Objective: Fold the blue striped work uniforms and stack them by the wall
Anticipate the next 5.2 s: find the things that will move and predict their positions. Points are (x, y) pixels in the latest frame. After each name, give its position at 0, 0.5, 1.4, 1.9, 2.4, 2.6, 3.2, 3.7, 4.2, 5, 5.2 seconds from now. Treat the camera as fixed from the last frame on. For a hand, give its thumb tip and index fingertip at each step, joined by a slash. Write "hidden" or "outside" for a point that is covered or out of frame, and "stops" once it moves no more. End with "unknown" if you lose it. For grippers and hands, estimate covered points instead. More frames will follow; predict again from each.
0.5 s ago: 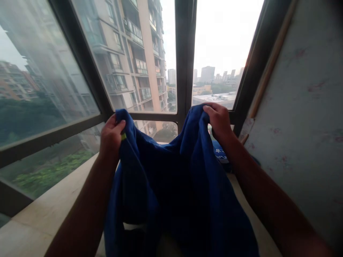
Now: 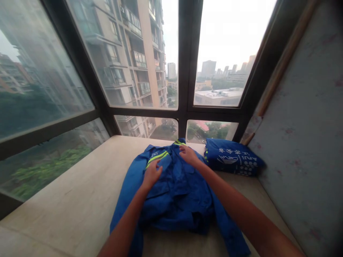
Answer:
blue work jacket with reflective stripes: (173, 189) (172, 189) (174, 188) (172, 196) (170, 197) (169, 198) (169, 199) (169, 200) (168, 197) (173, 203) (172, 202)
left hand: (164, 164)/(162, 160) (147, 238)/(148, 225) (127, 207)/(134, 198) (181, 234)/(183, 220) (180, 239)/(186, 228) (179, 244)/(184, 233) (181, 246)/(186, 239) (181, 244)/(185, 238) (175, 202)/(174, 203) (199, 248)/(197, 248) (198, 245)/(197, 243)
right hand: (179, 153)/(181, 149) (207, 228)/(207, 213) (234, 192)/(225, 182) (206, 194)/(205, 193) (194, 198)/(197, 199) (198, 196)/(199, 199) (192, 192)/(193, 189) (186, 196)/(190, 193) (191, 215)/(185, 203) (226, 244)/(214, 233) (190, 236)/(186, 227)

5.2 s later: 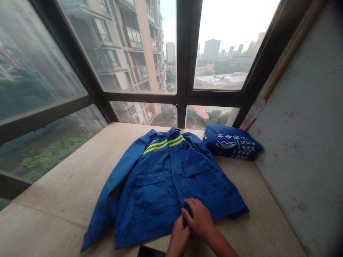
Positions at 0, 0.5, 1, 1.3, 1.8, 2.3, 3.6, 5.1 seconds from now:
left hand: (194, 217)/(193, 215) (178, 211)/(180, 207) (174, 192)/(178, 189) (173, 191)/(177, 186) (175, 189)/(177, 188) (175, 188)/(176, 189) (175, 188)/(175, 188) (172, 185)/(173, 182)
right hand: (186, 210)/(183, 203) (193, 199)/(187, 197) (189, 201)/(176, 192) (186, 196)/(176, 192) (180, 198)/(178, 191) (183, 191)/(179, 187) (179, 189)/(177, 188) (187, 192)/(186, 188)

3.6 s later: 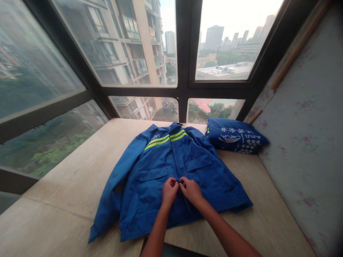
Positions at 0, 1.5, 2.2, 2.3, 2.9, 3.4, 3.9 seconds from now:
left hand: (177, 183)/(177, 183) (174, 180)/(175, 177) (173, 166)/(174, 164) stops
right hand: (181, 184)/(179, 182) (190, 186)/(188, 182) (177, 168)/(177, 166) (176, 169)/(177, 165) (178, 169)/(175, 164) (177, 171)/(174, 164) (177, 167)/(175, 164)

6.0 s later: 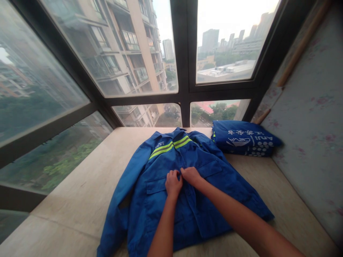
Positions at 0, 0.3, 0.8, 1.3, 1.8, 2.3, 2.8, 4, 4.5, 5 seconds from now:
left hand: (181, 176)/(180, 176) (176, 167)/(178, 166) (176, 158)/(177, 157) (177, 160)/(178, 159) (178, 160)/(179, 159) (178, 158)/(179, 160) (177, 158)/(177, 158) (177, 160)/(177, 157) (177, 160)/(177, 156) (173, 147)/(172, 146)
right hand: (183, 174)/(182, 173) (182, 171)/(182, 171) (180, 160)/(180, 158) (183, 162)/(180, 159) (184, 162)/(181, 158) (182, 162)/(179, 159) (181, 161)/(179, 160) (178, 158)/(180, 162) (181, 158)/(181, 162) (176, 153)/(173, 150)

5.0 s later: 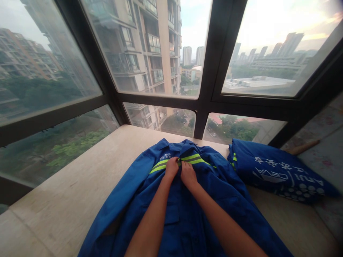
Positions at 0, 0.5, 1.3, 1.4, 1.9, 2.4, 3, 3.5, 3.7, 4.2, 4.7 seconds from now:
right hand: (184, 169)/(181, 163) (185, 168)/(184, 163) (187, 171)/(183, 162) (186, 173)/(183, 162) (185, 175)/(183, 163) (184, 177)/(182, 164) (184, 172)/(182, 165) (181, 166)/(181, 166) stops

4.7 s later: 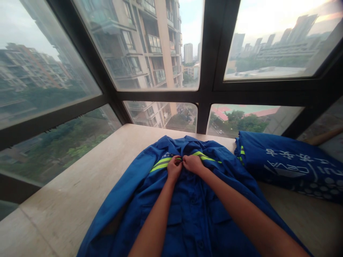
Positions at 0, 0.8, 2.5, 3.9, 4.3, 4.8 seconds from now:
blue work jacket with reflective stripes: (185, 204) (184, 204) (185, 202) (175, 223) (184, 229) (189, 249)
left hand: (182, 163)/(181, 158) (183, 163)/(181, 157) (183, 162)/(185, 160) (144, 178)/(144, 179) (137, 163)/(143, 161) (134, 173)/(144, 165)
right hand: (184, 162)/(185, 161) (183, 163)/(183, 162) (187, 157)/(188, 158) (202, 166)/(199, 163) (228, 145)/(219, 143) (235, 155)/(220, 149)

